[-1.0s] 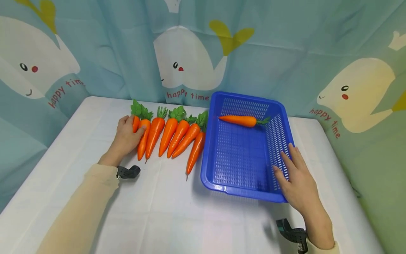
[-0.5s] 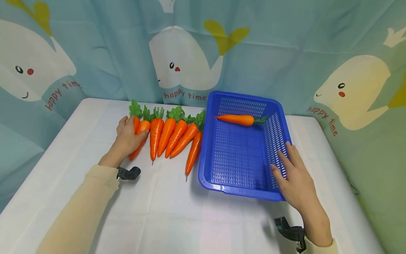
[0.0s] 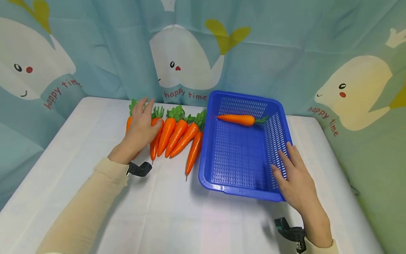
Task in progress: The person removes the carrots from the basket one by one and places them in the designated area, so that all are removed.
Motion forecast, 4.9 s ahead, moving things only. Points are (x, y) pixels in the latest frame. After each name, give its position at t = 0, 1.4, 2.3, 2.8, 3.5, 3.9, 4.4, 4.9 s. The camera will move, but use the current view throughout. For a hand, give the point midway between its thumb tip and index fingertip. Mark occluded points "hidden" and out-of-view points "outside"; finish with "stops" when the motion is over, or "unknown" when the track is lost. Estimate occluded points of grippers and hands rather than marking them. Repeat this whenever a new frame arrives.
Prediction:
orange toy carrot with green leaves: (240, 120) (240, 120) (240, 120) (243, 119) (246, 127) (246, 127) (245, 127) (236, 120)
left hand: (155, 109) (242, 108) (249, 114) (246, 114) (244, 127) (250, 129) (249, 125) (242, 125)

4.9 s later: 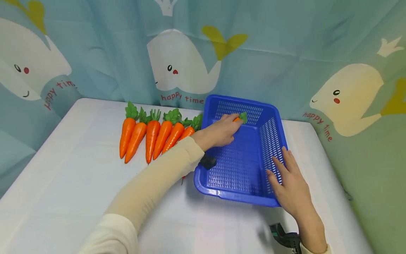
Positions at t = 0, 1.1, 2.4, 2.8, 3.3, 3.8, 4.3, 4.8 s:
orange toy carrot with green leaves: (232, 123) (234, 122) (195, 118) (172, 117) (160, 119) (149, 122) (139, 124) (127, 125)
left hand: (239, 129) (238, 126) (197, 119) (174, 117) (160, 119) (149, 123) (139, 124) (127, 123)

